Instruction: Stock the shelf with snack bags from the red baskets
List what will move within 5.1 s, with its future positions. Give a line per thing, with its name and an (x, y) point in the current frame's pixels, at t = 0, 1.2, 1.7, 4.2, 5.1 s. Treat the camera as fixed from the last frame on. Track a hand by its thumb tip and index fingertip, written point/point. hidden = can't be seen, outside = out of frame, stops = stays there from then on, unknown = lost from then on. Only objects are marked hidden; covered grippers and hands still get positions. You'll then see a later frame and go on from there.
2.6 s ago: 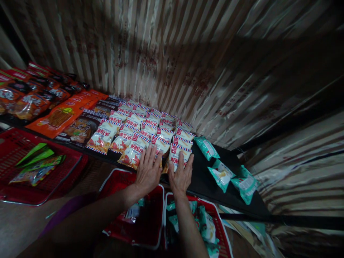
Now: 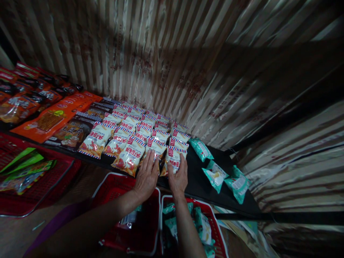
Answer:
left hand: (155, 170)/(159, 158) (155, 169)/(158, 157) (156, 169)/(159, 157) (171, 175)/(174, 162) (151, 173)/(156, 160)
right hand: (171, 163)/(182, 155) (168, 163)/(177, 154) (170, 164)/(179, 155) (192, 150)/(188, 145) (165, 173)/(169, 159)

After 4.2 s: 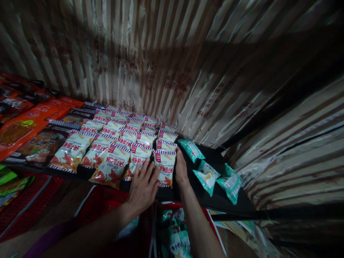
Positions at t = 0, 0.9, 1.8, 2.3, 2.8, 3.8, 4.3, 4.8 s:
white snack bag with striped edges: (112, 165) (112, 165) (112, 165) (114, 161) (115, 162) (117, 156) stops
left hand: (159, 182)/(161, 167) (136, 183)/(141, 166) (136, 187)/(138, 169) (116, 180)/(121, 162) (106, 179)/(109, 162) (109, 173)/(114, 157) (111, 173)/(113, 157) (117, 174)/(115, 157)
right hand: (180, 152)/(176, 146) (150, 181)/(153, 165) (141, 170)/(143, 156) (127, 182)/(128, 164) (113, 180)/(116, 166) (117, 177)/(118, 160) (119, 178)/(117, 162) (126, 172)/(133, 157)

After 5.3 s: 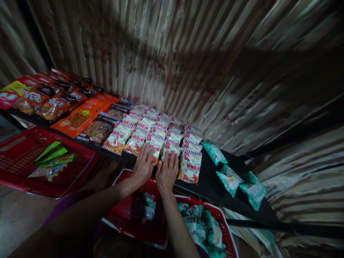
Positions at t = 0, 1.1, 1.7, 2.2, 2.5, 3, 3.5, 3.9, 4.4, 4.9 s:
left hand: (151, 162)/(154, 149) (150, 161)/(152, 147) (133, 153)/(139, 144) (132, 151)/(139, 145) (137, 151)/(139, 140) (137, 151)/(140, 144) (136, 150)/(139, 139) (136, 152)/(141, 145) (132, 148)/(130, 135) (132, 146)/(129, 135)
right hand: (162, 162)/(167, 151) (158, 162)/(162, 151) (145, 160)/(144, 149) (146, 160)/(145, 148) (144, 157)/(147, 146) (145, 155)/(148, 143) stops

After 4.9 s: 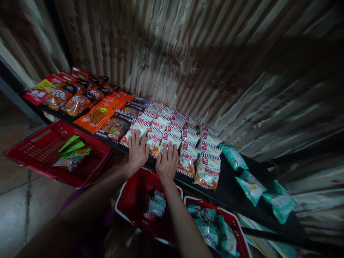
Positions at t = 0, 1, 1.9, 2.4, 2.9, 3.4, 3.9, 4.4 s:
left hand: (148, 145)/(146, 134) (159, 156)/(161, 145) (159, 157)/(164, 148) (161, 159)/(166, 148) (180, 177)/(190, 171) stops
right hand: (161, 155)/(165, 144) (160, 154)/(164, 144) (161, 156)/(165, 145) (172, 164)/(177, 151) (206, 173)/(215, 164) (208, 173)/(218, 165) (206, 172)/(214, 164) (205, 172)/(213, 164)

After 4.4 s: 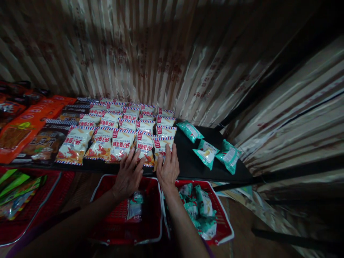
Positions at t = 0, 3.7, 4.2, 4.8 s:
left hand: (140, 170)/(147, 158) (167, 159)/(169, 144) (167, 159)/(168, 144) (164, 158)/(165, 141)

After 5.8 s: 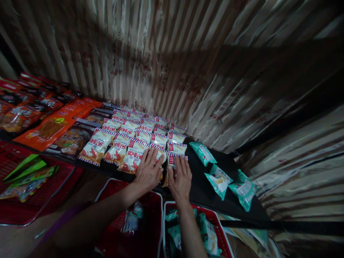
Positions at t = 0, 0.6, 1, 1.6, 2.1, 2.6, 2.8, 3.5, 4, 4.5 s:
left hand: (162, 169)/(165, 156) (149, 159)/(149, 146) (150, 162)/(151, 147) (149, 160)/(149, 148) (150, 160)/(149, 148) (131, 152)/(130, 140) (114, 149)/(111, 136) (107, 150)/(103, 137) (109, 150)/(104, 137) (110, 150)/(105, 138)
right hand: (170, 168)/(176, 156) (155, 150)/(156, 140) (155, 145)/(156, 139) (154, 145)/(155, 138) (154, 144)/(156, 138) (137, 147)/(139, 139) (131, 150)/(135, 141) (127, 154)/(133, 143) (126, 155)/(132, 144) (124, 158)/(131, 146)

